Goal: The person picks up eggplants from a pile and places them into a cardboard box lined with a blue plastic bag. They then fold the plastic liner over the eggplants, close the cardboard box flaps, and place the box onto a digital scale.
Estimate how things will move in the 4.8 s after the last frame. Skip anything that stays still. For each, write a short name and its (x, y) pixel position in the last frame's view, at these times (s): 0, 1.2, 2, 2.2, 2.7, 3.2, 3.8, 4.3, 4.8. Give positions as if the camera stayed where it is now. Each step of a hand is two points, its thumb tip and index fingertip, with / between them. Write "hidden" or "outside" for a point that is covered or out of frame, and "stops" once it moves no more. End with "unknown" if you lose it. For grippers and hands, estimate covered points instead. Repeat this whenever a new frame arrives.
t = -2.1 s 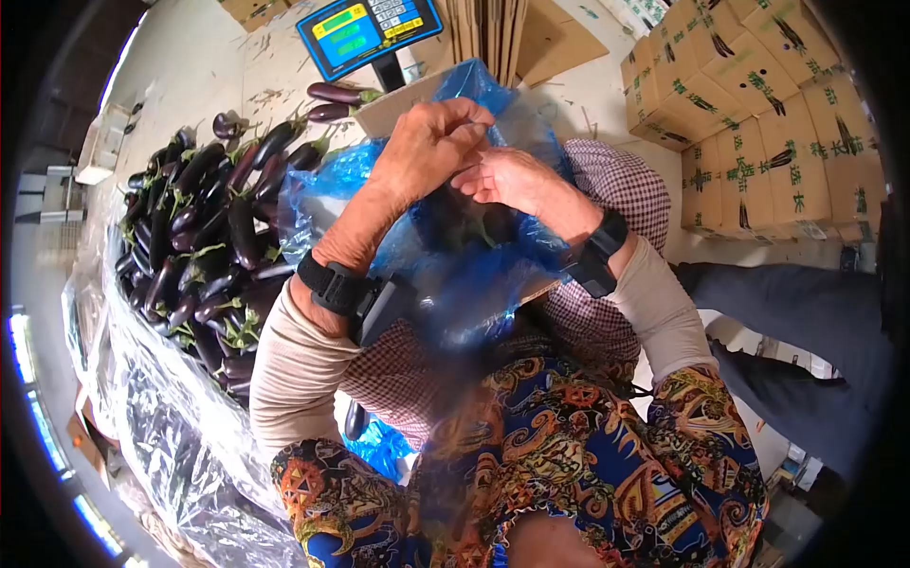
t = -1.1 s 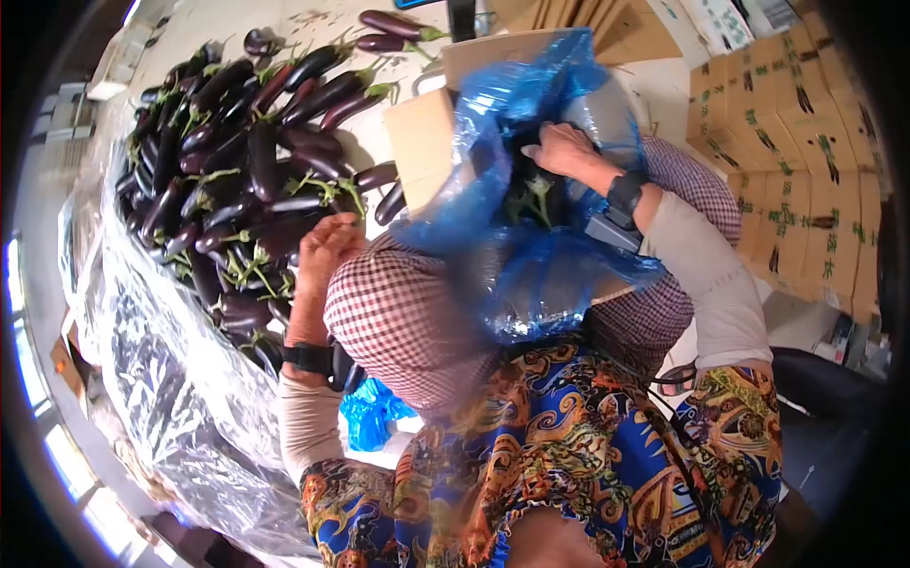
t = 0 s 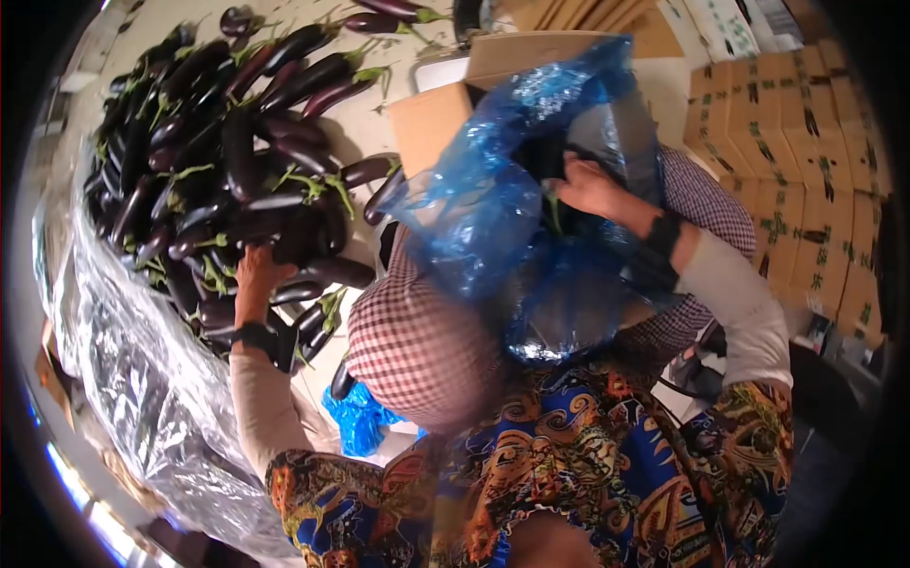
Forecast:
long purple eggplant: (291, 241) (651, 212) (564, 153) stops
large dark eggplant: hidden (592, 238) (523, 271) (520, 266) (618, 255) (672, 221) (589, 165) (543, 159) (599, 176)
left hand: (290, 273)/(269, 240) (604, 196)/(541, 159) (569, 200)/(527, 136) (565, 212)/(546, 134) (557, 200)/(540, 135) (487, 202)/(514, 187) (497, 198)/(519, 186) (496, 196)/(510, 186) (497, 192)/(507, 187)
right hand: (547, 183)/(561, 162) (621, 311)/(586, 260) (554, 288)/(547, 262) (555, 282)/(538, 271) (638, 305)/(611, 280) (706, 257)/(672, 217) (609, 198)/(613, 157) (555, 211)/(562, 162) (613, 244)/(621, 236)

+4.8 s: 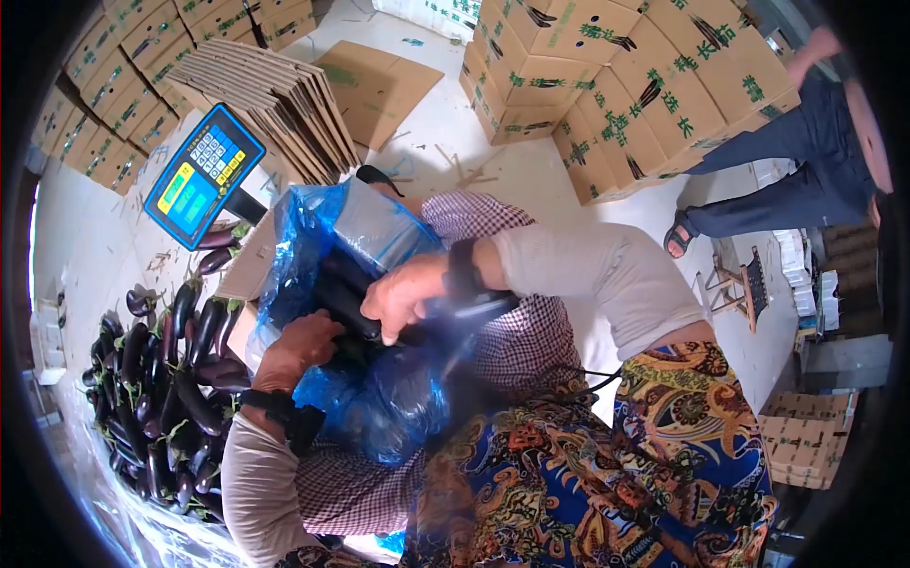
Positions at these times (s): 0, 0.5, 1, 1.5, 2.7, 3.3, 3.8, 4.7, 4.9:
left hand: (330, 347)/(341, 334) (324, 345)/(343, 334) (309, 351)/(320, 350) (310, 341)/(312, 321) (311, 475)/(307, 465) (268, 424)/(269, 423) (256, 410)/(254, 402) (293, 426)/(297, 424) (284, 434)/(284, 428)
right hand: (391, 342)/(405, 324) (381, 340)/(374, 315) (376, 344)/(351, 297) (375, 343)/(353, 278) (359, 352)/(349, 328) (365, 363)/(362, 345) (405, 392)/(388, 381) (323, 303)/(335, 269) (310, 302)/(329, 284)

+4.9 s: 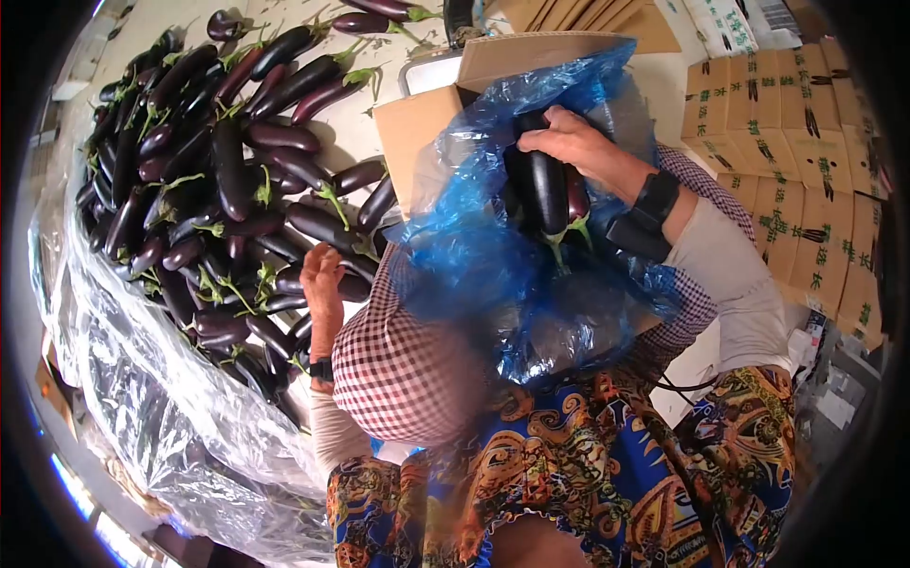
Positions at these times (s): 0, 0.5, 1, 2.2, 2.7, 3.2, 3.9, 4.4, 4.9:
large dark eggplant: (543, 177) (566, 105) (298, 168) (293, 189) hidden hidden hidden hidden hidden
reddish-purple eggplant: hidden hidden hidden hidden (293, 214) (280, 134) (532, 135) (602, 149) (550, 151)
left hand: (331, 251)/(330, 243) (408, 192)/(389, 83) (314, 198)/(313, 183) (307, 208)/(280, 200) (322, 223)/(284, 211) (295, 173)/(312, 161) (557, 198)/(533, 190) (461, 165)/(438, 99) (397, 175)/(398, 173)
right hand: (525, 142)/(541, 139) (706, 22)/outside (522, 191)/(529, 168) (533, 206)/(524, 183) (530, 199)/(523, 183) (523, 176)/(517, 161) (556, 153)/(532, 158) (629, 177)/(608, 173) (516, 182)/(546, 158)

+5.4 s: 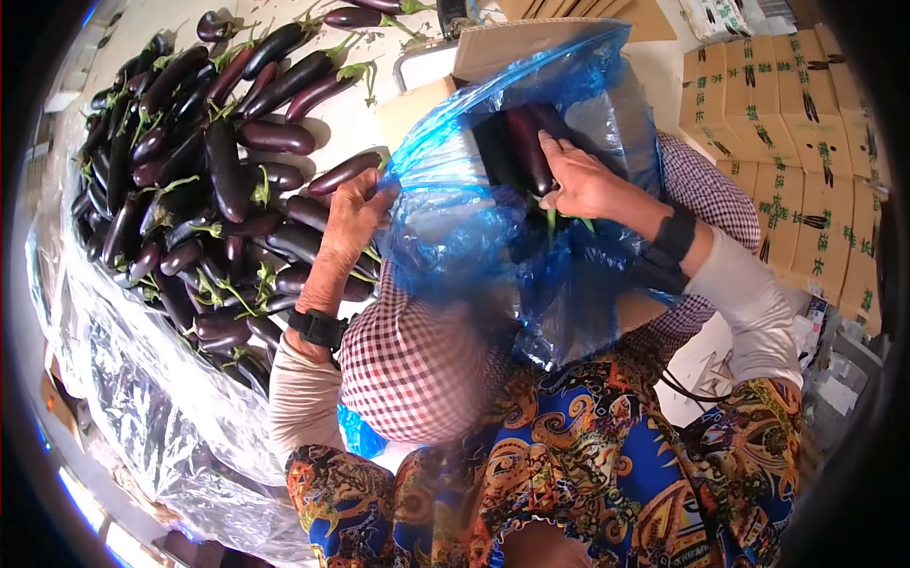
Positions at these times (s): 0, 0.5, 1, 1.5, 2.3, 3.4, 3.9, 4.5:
blue plastic liner bag: (512, 206) (524, 197) (521, 184) stops
large dark eggplant: hidden hidden hidden hidden (302, 252) (302, 252) (319, 239) (337, 140)
reddish-purple eggplant: (537, 149) (561, 142) (574, 137) (581, 151) stops
left hand: (395, 188)/(395, 192) (399, 188)/(396, 191) (527, 253)/(541, 238) (508, 243)/(506, 235) (333, 352)/(335, 344) (336, 294)/(310, 282) (347, 227)/(352, 204) (171, 159)/(188, 89)
right hand: (546, 196)/(547, 127) (558, 195)/(546, 130) (551, 196)/(543, 122) (543, 190)/(535, 125) (552, 187)/(527, 128) (519, 204)/(496, 177) (649, 150)/(635, 133) (628, 213)/(606, 180)

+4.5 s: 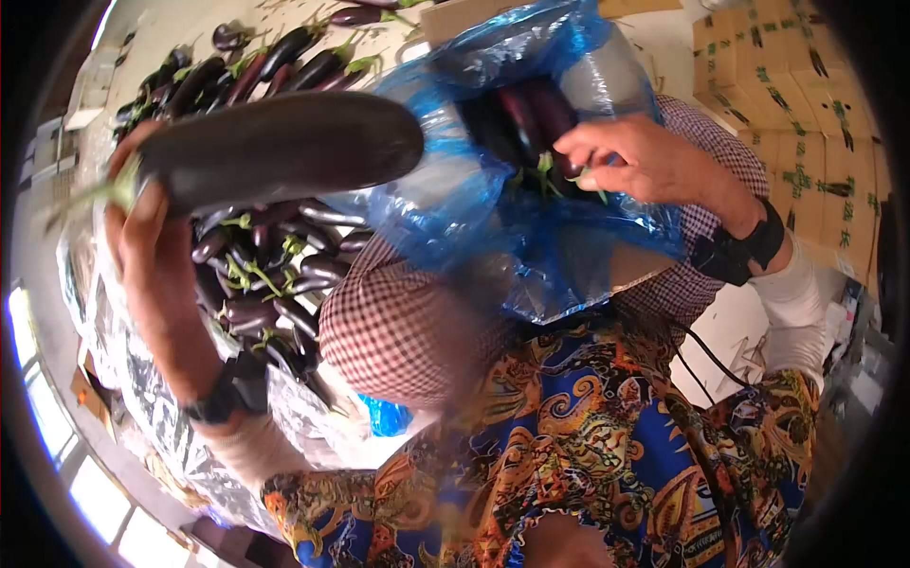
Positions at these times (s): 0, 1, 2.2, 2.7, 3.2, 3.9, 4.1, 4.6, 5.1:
blue plastic liner bag: (519, 177) (519, 177) (519, 177) (519, 177) (519, 177) (487, 177) (484, 176) (473, 179) (480, 185)
large dark eggplant: (270, 149) (319, 260) stops
short purple eggplant: (249, 311) (249, 311) (283, 320) (171, 246) (505, 129) (533, 236) (535, 217) (529, 209) (528, 207)
left hand: (147, 183)/(162, 131) (290, 246)/(260, 243) (305, 324)/(294, 329) (199, 295)/(190, 217) (454, 133)/(467, 46) (480, 249)/(508, 199) (496, 243)/(514, 197) (528, 242)/(524, 220) (521, 262)/(513, 261)
right hand: (589, 184)/(565, 152) (560, 139)/(553, 116) (459, 176)/(463, 174) (552, 220)/(526, 177) (576, 160)/(567, 115) (593, 249)/(602, 241) (598, 263)/(603, 257) (598, 200)/(597, 203) (600, 211)/(598, 194)

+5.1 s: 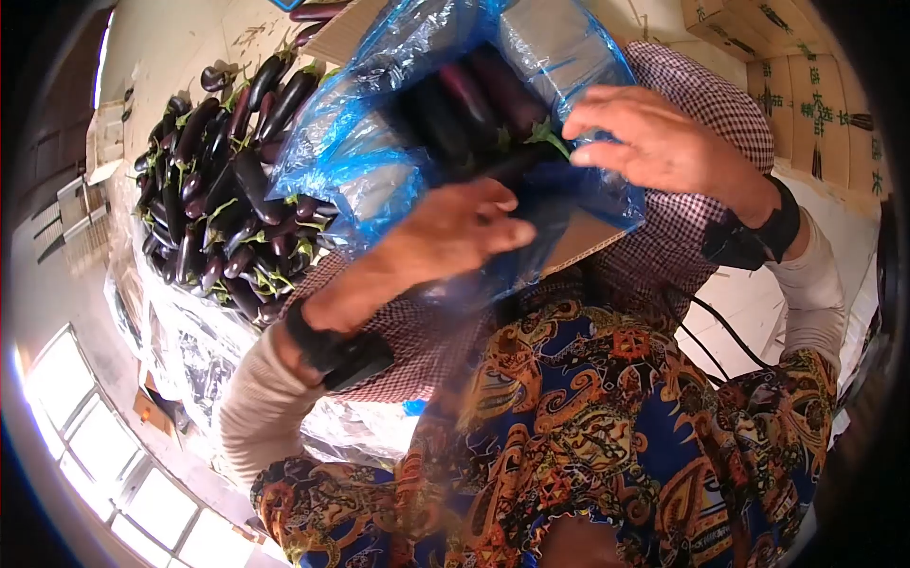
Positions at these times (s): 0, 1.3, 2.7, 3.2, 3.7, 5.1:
blue plastic liner bag: (462, 149) (460, 137) (423, 143) stops
short purple eggplant: (512, 163) (531, 171) hidden hidden hidden hidden
thick dark purple eggplant: hidden hidden (357, 267) (366, 240) (271, 83) (540, 194)
left hand: (511, 226)/(506, 226) (529, 174)/(536, 145) (384, 269)/(380, 265) (327, 240)/(316, 249) (155, 200)/(152, 143) (369, 269)/(369, 271)
right hand: (594, 153)/(589, 134) (633, 265)/(618, 237) (487, 208)/(469, 187) (475, 164)/(461, 147) (175, 256)/(121, 185) (490, 177)/(510, 118)

